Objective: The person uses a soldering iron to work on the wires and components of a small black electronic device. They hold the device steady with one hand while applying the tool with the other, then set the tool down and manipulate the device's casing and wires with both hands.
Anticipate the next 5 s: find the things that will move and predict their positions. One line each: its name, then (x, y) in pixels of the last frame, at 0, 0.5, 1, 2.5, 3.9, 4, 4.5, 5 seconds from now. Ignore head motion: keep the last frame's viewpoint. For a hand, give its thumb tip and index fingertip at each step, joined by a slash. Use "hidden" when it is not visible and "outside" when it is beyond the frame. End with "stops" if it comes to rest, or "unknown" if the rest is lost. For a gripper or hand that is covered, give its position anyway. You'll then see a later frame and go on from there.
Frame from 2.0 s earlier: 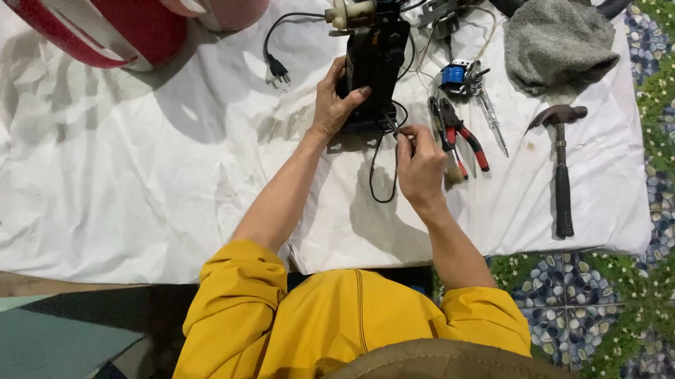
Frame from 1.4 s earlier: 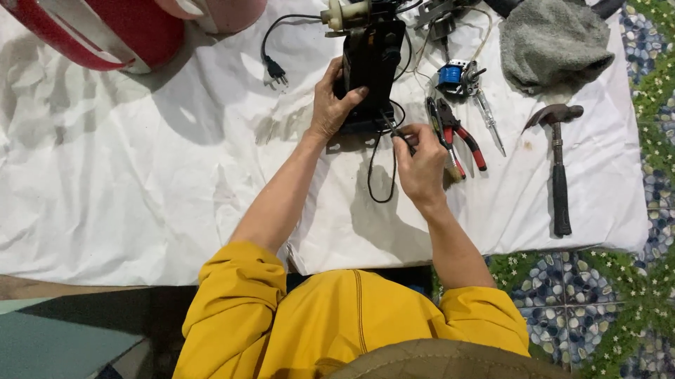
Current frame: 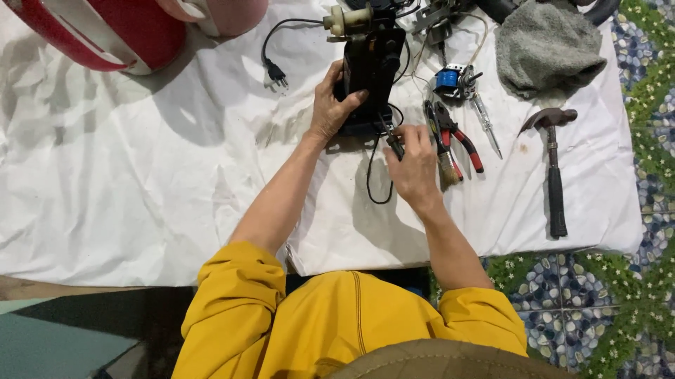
black electronic device with cords: (369, 71) (371, 69) (368, 92) (367, 97) (361, 101) (359, 99) (360, 91) (361, 89)
black-handled screwdriver-like tool: (393, 140) (440, 110) (430, 120) (438, 133) stops
left hand: (365, 96)/(358, 62) (365, 98)/(360, 64) (352, 120)/(363, 79) (366, 137)/(352, 82) (365, 136)/(358, 86) (375, 139)/(354, 81) (368, 130)/(356, 102) (370, 130)/(358, 106)
right hand: (389, 149)/(395, 133) (438, 121)/(445, 107) (418, 121)/(427, 109) (391, 95)/(387, 99) (389, 100)/(382, 106) (388, 99)/(387, 101) (383, 110)/(378, 118) (376, 112)/(377, 124)

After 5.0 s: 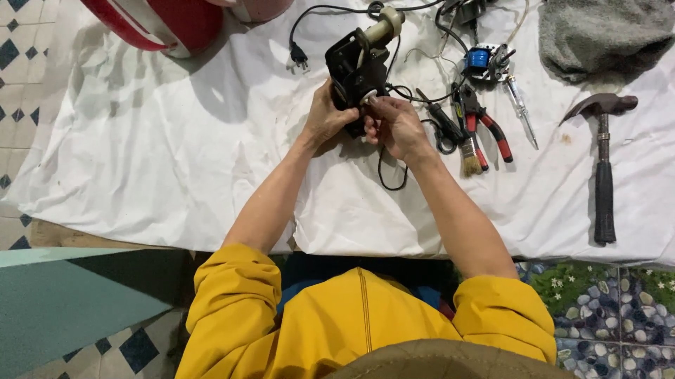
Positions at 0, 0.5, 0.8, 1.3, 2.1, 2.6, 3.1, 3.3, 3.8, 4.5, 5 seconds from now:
black electronic device with cords: (358, 73) (359, 74) (358, 76) (356, 74) (349, 74) (342, 60) (341, 63) stops
black-handled screwdriver-like tool: (440, 118) (440, 118) (440, 118) (440, 118) (434, 125) (395, 112) (390, 113) (386, 115) (390, 116) stops
left hand: (366, 114)/(355, 90) (363, 114)/(355, 91) (361, 112)/(356, 90) (367, 115)/(357, 90) (356, 92)/(340, 59) (341, 73)/(337, 53) (339, 74)/(338, 56) (341, 74)/(338, 54) (342, 76)/(339, 56) stops
right hand: (372, 96)/(374, 109) (369, 102)/(373, 113) (366, 102)/(374, 114) (368, 111)/(382, 103) (450, 138)/(453, 133) (397, 120)/(398, 105) (393, 122)/(393, 110) (392, 127)/(387, 110) (387, 115)/(395, 108) (381, 130)/(387, 111) (381, 132)/(387, 112)

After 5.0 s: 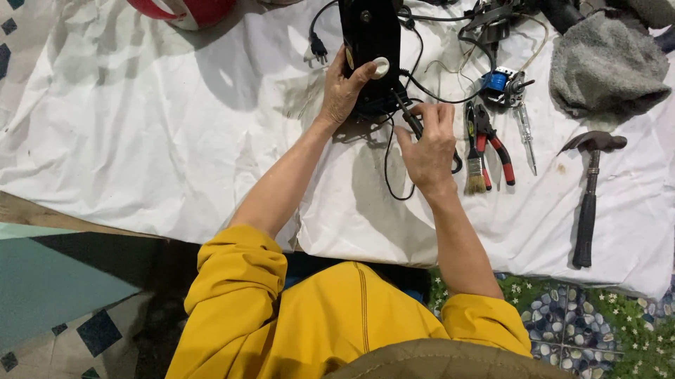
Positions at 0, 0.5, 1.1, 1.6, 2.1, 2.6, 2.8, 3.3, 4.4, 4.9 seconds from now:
black-handled screwdriver-like tool: (411, 119) (411, 119) (412, 120) (400, 124) (393, 124) (389, 125) stops
right hand: (400, 129)/(412, 110) (406, 129)/(414, 109) (418, 130)/(416, 110) (399, 131)/(403, 116) (392, 133)/(395, 117) (393, 134)/(391, 116) (384, 136)/(383, 126) (390, 141)/(401, 117) (376, 138)/(396, 119) (384, 131)/(396, 121)

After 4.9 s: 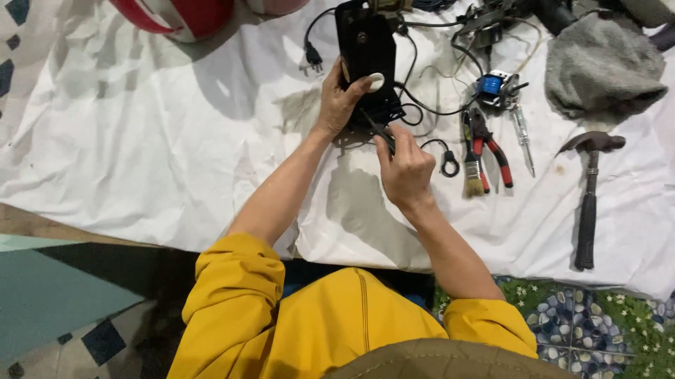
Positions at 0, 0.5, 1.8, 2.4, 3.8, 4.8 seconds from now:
black-handled screwdriver-like tool: (382, 134) (380, 137) (381, 139) (382, 138) (410, 123) (409, 123)
left hand: (370, 82)/(362, 55) (371, 81)/(364, 59) (375, 84)/(366, 58) (375, 84)/(367, 62) (372, 82)/(367, 73) (372, 78)/(367, 72)
right hand: (380, 137)/(391, 127) (382, 147)/(390, 137) (391, 155)/(386, 133) (391, 154)/(386, 131) (413, 131)/(416, 116) (409, 130)/(411, 117)

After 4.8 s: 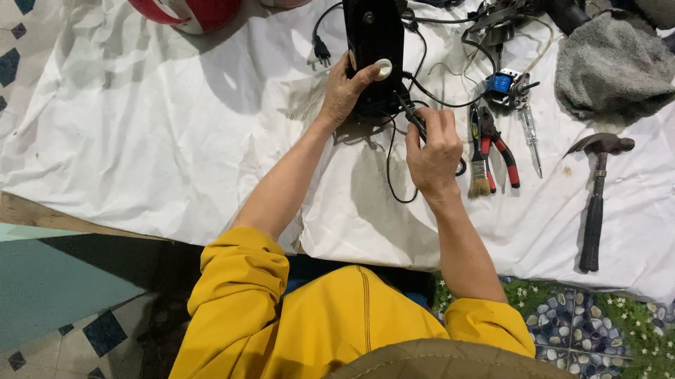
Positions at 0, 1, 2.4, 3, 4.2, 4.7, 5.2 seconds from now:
black-handled screwdriver-like tool: (415, 118) (411, 121) (394, 135) (346, 171) (391, 130) (389, 130) (387, 137)
left hand: (378, 71)/(372, 66) (378, 74)/(374, 63) (380, 74)/(376, 64) (381, 75)/(378, 65) (380, 76)/(376, 65) (383, 80)/(377, 69) (381, 85)/(380, 59)
right hand: (414, 125)/(417, 112) (414, 133)/(414, 118) (389, 142)/(388, 128) (354, 182)/(345, 174) (393, 138)/(394, 124) (393, 138)/(392, 125) (385, 152)/(390, 126)

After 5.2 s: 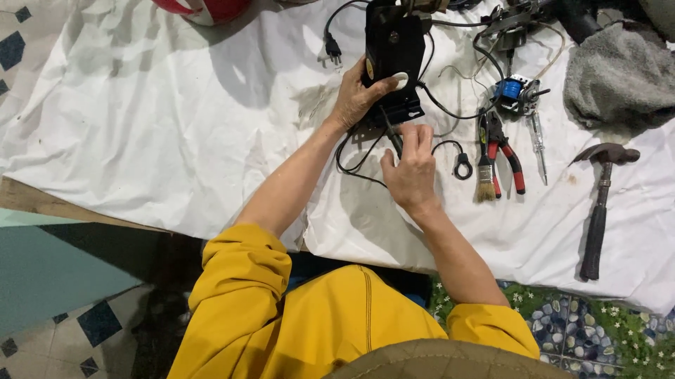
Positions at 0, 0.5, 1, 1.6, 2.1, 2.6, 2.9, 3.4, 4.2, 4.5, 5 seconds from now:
black-handled screwdriver-like tool: (394, 137) (398, 133) (397, 134) (394, 135) (395, 136) (396, 136) (397, 132) (396, 133) (412, 126) (428, 122) (428, 123)
right hand: (392, 153)/(398, 126) (397, 136)/(399, 130) (398, 139)/(399, 130) (395, 143)/(397, 130) (394, 148)/(396, 128) (387, 140)/(399, 129) (396, 138)/(401, 129) (395, 141)/(400, 127) (416, 127)/(416, 121) (426, 127)/(432, 114) (424, 129)/(433, 114)

